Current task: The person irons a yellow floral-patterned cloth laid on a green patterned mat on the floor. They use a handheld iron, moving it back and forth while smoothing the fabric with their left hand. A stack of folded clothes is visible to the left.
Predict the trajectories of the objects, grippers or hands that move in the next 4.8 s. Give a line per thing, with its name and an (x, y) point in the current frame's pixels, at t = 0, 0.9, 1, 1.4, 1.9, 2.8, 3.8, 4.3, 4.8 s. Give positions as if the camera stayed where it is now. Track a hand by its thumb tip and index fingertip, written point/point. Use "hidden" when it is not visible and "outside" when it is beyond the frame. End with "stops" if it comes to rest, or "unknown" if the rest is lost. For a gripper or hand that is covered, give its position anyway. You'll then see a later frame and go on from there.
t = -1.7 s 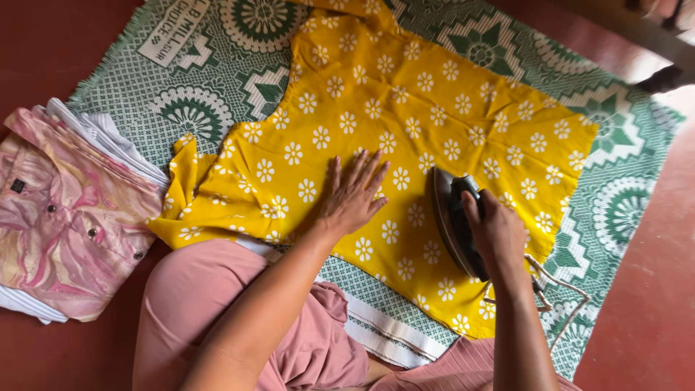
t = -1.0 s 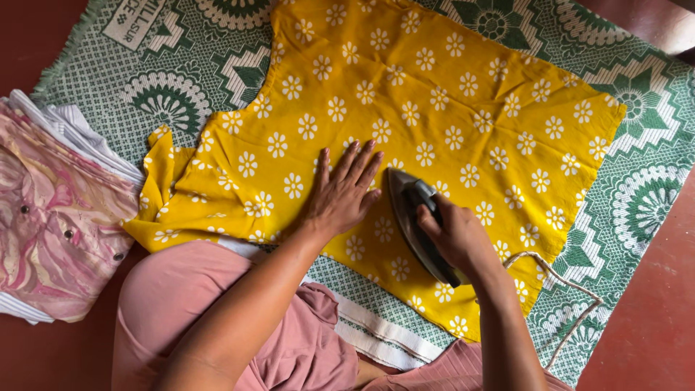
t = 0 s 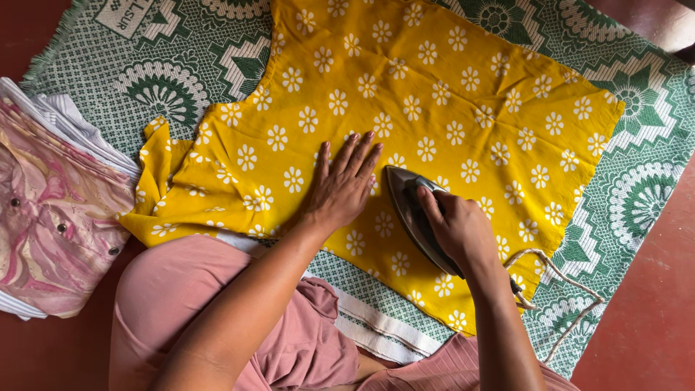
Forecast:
black and silver corded iron: (427, 219) (436, 224) (432, 223) (467, 212) (508, 217) (451, 212) (471, 163) (505, 209) (458, 251)
right hand: (422, 193)/(429, 208) (429, 213)/(433, 217) (423, 211)/(428, 213) (477, 176)/(481, 193) (530, 176)/(522, 215) (456, 181)/(466, 199) (487, 110)/(490, 137) (530, 164)/(526, 194) (460, 233)/(467, 245)

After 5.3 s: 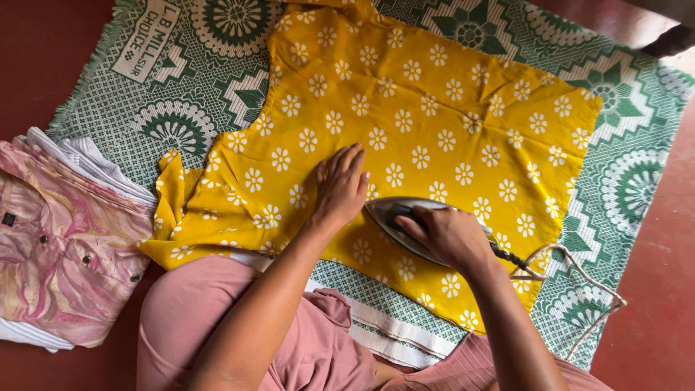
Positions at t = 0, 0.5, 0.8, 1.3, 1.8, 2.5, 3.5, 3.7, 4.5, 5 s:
black and silver corded iron: (424, 228) (446, 209) (437, 213) (408, 230) (443, 210) (426, 225) (480, 207) (461, 214) (429, 219) (415, 205)
left hand: (367, 174)/(361, 152) (360, 179)/(358, 152) (368, 177)/(356, 153) (366, 176)/(356, 153) (347, 185)/(354, 153) (358, 183)/(356, 153) (364, 182)/(356, 150) (362, 181)/(355, 150) (334, 186)/(329, 155) (291, 167)/(302, 156)
right hand: (401, 222)/(415, 222) (442, 185)/(452, 199) (428, 200)/(434, 200) (376, 243)/(394, 241) (433, 195)/(439, 199) (404, 228)/(414, 230) (480, 174)/(496, 201) (453, 198)/(460, 205) (417, 205)/(432, 213) (403, 180)/(427, 199)

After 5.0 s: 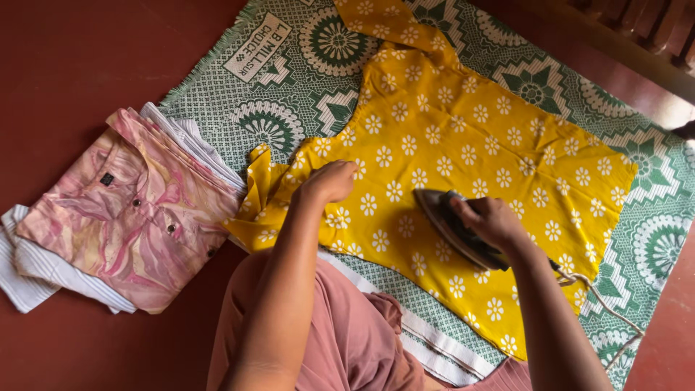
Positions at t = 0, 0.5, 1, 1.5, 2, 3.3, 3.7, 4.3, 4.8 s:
black and silver corded iron: (459, 228) (419, 204) (420, 200) (389, 188) (409, 154) (417, 146) (421, 193) (346, 194) (335, 185)
left hand: (345, 177)/(353, 170) (349, 176)/(354, 172) (337, 175)/(340, 171) (330, 166)/(330, 166) (323, 172)/(324, 166) (303, 172)/(307, 157) (294, 160)/(295, 145) (283, 138)/(277, 122) (279, 140)/(273, 124)
right hand: (454, 202)/(469, 225) (413, 185)/(424, 192) (410, 177)/(431, 197) (374, 169)/(387, 177) (400, 115)/(419, 135) (413, 97)/(425, 125) (416, 163)/(434, 187) (325, 178)/(342, 182) (306, 167)/(328, 177)

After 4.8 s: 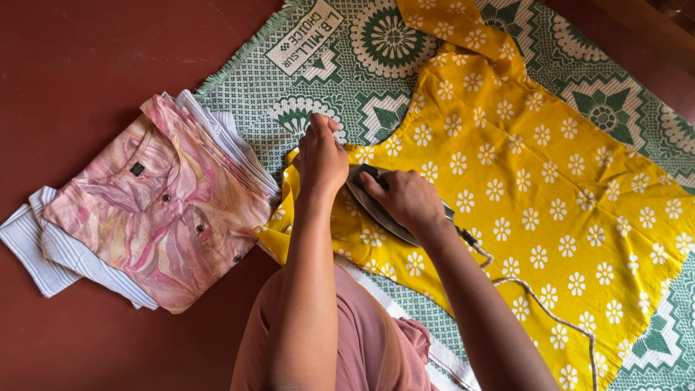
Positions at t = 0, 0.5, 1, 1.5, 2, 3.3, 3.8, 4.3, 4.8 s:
black and silver corded iron: (389, 201) (392, 206) (413, 233) (488, 292) (529, 279) (481, 278) (489, 294) (545, 313) (532, 267)
left hand: (333, 144)/(329, 127) (340, 148)/(336, 130) (382, 172)/(385, 159) (414, 197)/(417, 183) (458, 213)/(469, 181) (455, 213)/(458, 176) (458, 219)/(462, 176) (464, 220)/(467, 180) (464, 221)/(475, 187)
right hand: (363, 179)/(380, 190) (368, 187)/(384, 195) (394, 219)/(412, 230) (478, 286)/(485, 287) (535, 251)/(536, 257) (448, 288)/(458, 282) (456, 309)/(466, 302) (544, 306)/(548, 304) (534, 245)/(540, 259)

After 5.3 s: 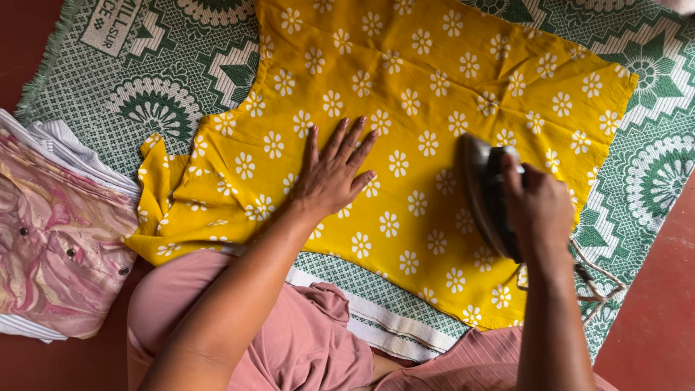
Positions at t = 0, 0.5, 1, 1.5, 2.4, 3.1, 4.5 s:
black and silver corded iron: (494, 199) (448, 216) (433, 218) (462, 216) (459, 201) (452, 212) (504, 222)
right hand: (507, 161)/(515, 178) (437, 211)/(444, 205) (418, 217)/(433, 210) (456, 205)/(467, 206) (458, 173)/(470, 183) (445, 201)/(454, 206) (521, 184)/(522, 199)

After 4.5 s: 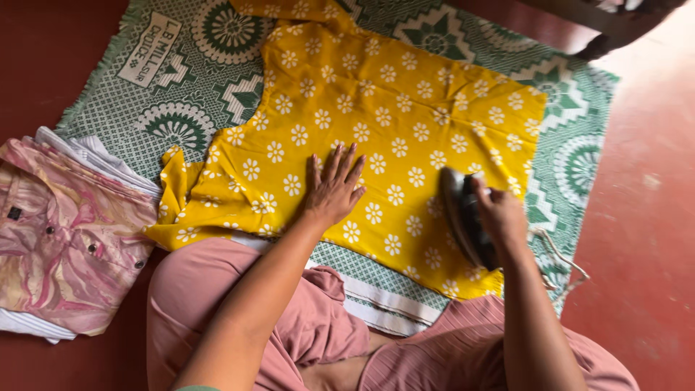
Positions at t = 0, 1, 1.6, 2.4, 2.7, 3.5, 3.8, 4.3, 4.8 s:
black and silver corded iron: (470, 218) (503, 209) (466, 249) (424, 227) (430, 245) (449, 218) (411, 211) (396, 212) (390, 231)
left hand: (365, 188)/(362, 155) (365, 195)/(360, 160) (370, 206)/(361, 172) (365, 202)/(360, 188) (360, 205)/(358, 183) (355, 188)/(349, 160) (347, 180)/(341, 151) (343, 174)/(337, 152) (341, 179)/(337, 157)
right hand: (476, 183)/(481, 200) (517, 168)/(520, 182) (457, 229)/(461, 234) (399, 224)/(418, 227) (407, 248)/(422, 243) (444, 192)/(460, 209) (407, 203)/(411, 203) (381, 215)/(387, 211) (376, 247)/(378, 242)

